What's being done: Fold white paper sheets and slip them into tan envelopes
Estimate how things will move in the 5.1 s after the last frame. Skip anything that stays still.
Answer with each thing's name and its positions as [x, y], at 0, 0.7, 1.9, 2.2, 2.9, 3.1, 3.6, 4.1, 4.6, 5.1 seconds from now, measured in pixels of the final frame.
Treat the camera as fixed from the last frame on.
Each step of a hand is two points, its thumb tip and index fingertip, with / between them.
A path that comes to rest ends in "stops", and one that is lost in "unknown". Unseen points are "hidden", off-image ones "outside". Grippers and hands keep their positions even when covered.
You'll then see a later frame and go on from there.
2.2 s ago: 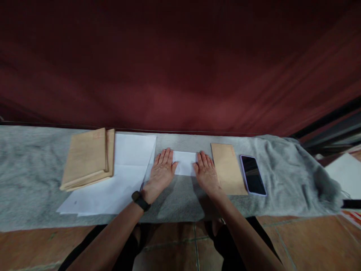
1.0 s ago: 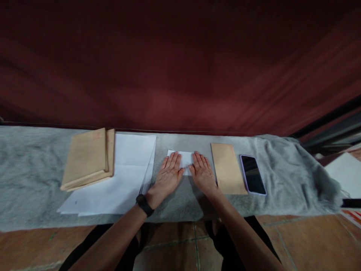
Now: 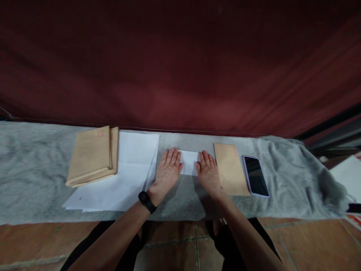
folded white paper: [188, 163] [188, 163] [186, 165] [187, 164] [187, 159] [187, 159] [184, 167] [181, 172] stops
tan envelope: [91, 153] [91, 153] [91, 153] [91, 153] [91, 153] [91, 153] [91, 153] [90, 151] [93, 152] [125, 149]
left hand: [181, 165]/[181, 153] [179, 162]/[179, 152] [178, 158]/[178, 155] [177, 156]/[176, 157] [178, 163]/[175, 159] [176, 165]/[175, 160] [143, 156]/[145, 151] [106, 162]/[83, 163] [103, 162]/[79, 163] unknown

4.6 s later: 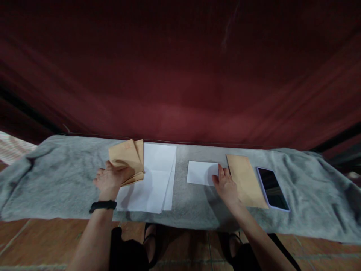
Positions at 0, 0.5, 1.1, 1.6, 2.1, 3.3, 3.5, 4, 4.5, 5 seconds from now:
tan envelope: [125, 160] [151, 157] [187, 154] [187, 155] [190, 162] [190, 181] [190, 180] [192, 179] [184, 166] [171, 168]
right hand: [216, 176]/[219, 165] [216, 175]/[218, 165] [204, 171]/[205, 165] [208, 172]/[206, 168] [207, 174]/[206, 170] [206, 179]/[204, 176] [207, 178]/[205, 177] [210, 178]/[209, 174] [217, 169]/[218, 171] [212, 175]/[215, 174]

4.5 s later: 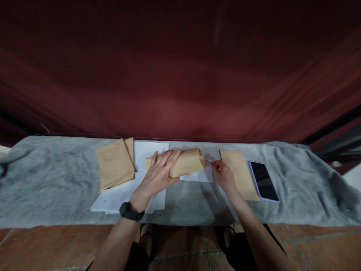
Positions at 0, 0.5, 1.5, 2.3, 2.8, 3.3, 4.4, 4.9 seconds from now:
folded white paper: [196, 175] [195, 171] [204, 163] hidden hidden hidden hidden hidden
tan envelope: [176, 164] [162, 166] [166, 167] [180, 170] [181, 170] [192, 159] [195, 166] [195, 166]
left hand: [176, 177]/[179, 152] [163, 176]/[167, 152] [166, 178]/[172, 154] [180, 182]/[188, 160] [183, 182]/[189, 159] [183, 167]/[178, 151] [185, 178]/[183, 165] [197, 182]/[202, 172]
right hand: [211, 165]/[212, 167] [205, 171]/[208, 171] [214, 161]/[214, 165] [204, 170]/[200, 175] [205, 169]/[207, 160] [211, 165]/[210, 165] [206, 177]/[205, 167] [208, 176]/[205, 170]

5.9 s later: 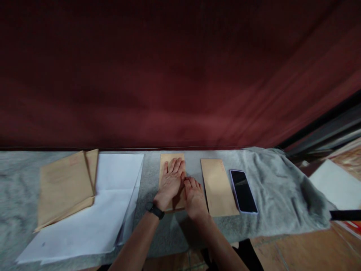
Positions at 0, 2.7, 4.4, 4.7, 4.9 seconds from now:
right hand: [187, 191]/[182, 183] [173, 198]/[172, 183] [171, 196]/[166, 185] [174, 190]/[168, 183] [170, 194]/[168, 181]

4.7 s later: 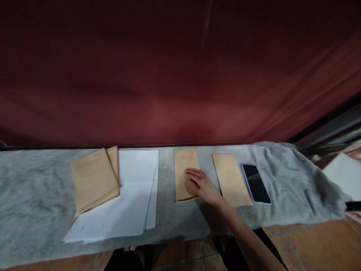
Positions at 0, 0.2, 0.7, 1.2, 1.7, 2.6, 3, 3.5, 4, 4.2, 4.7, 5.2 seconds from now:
right hand: [190, 183]/[184, 176] [186, 186]/[183, 174] [193, 178]/[188, 167] [185, 190]/[188, 173] [193, 182]/[190, 171] [195, 181]/[192, 166] [195, 180]/[192, 166] [193, 179]/[192, 165] [196, 174]/[194, 164] [195, 175]/[193, 165] [192, 182]/[188, 171] [193, 173]/[192, 161]

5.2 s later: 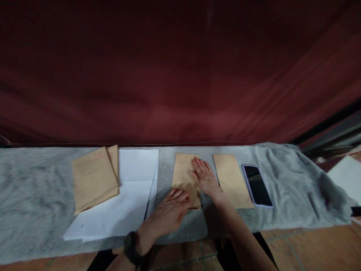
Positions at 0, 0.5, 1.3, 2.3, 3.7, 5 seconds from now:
left hand: [187, 210]/[191, 211] [186, 194]/[187, 178] [182, 185]/[185, 172] [194, 186]/[194, 172] [198, 222]/[201, 202] [193, 235]/[200, 220]
right hand: [192, 174]/[192, 161] [191, 180]/[190, 166] [186, 202]/[184, 184] [198, 178]/[192, 178] [192, 188]/[191, 172] [191, 209]/[184, 192]

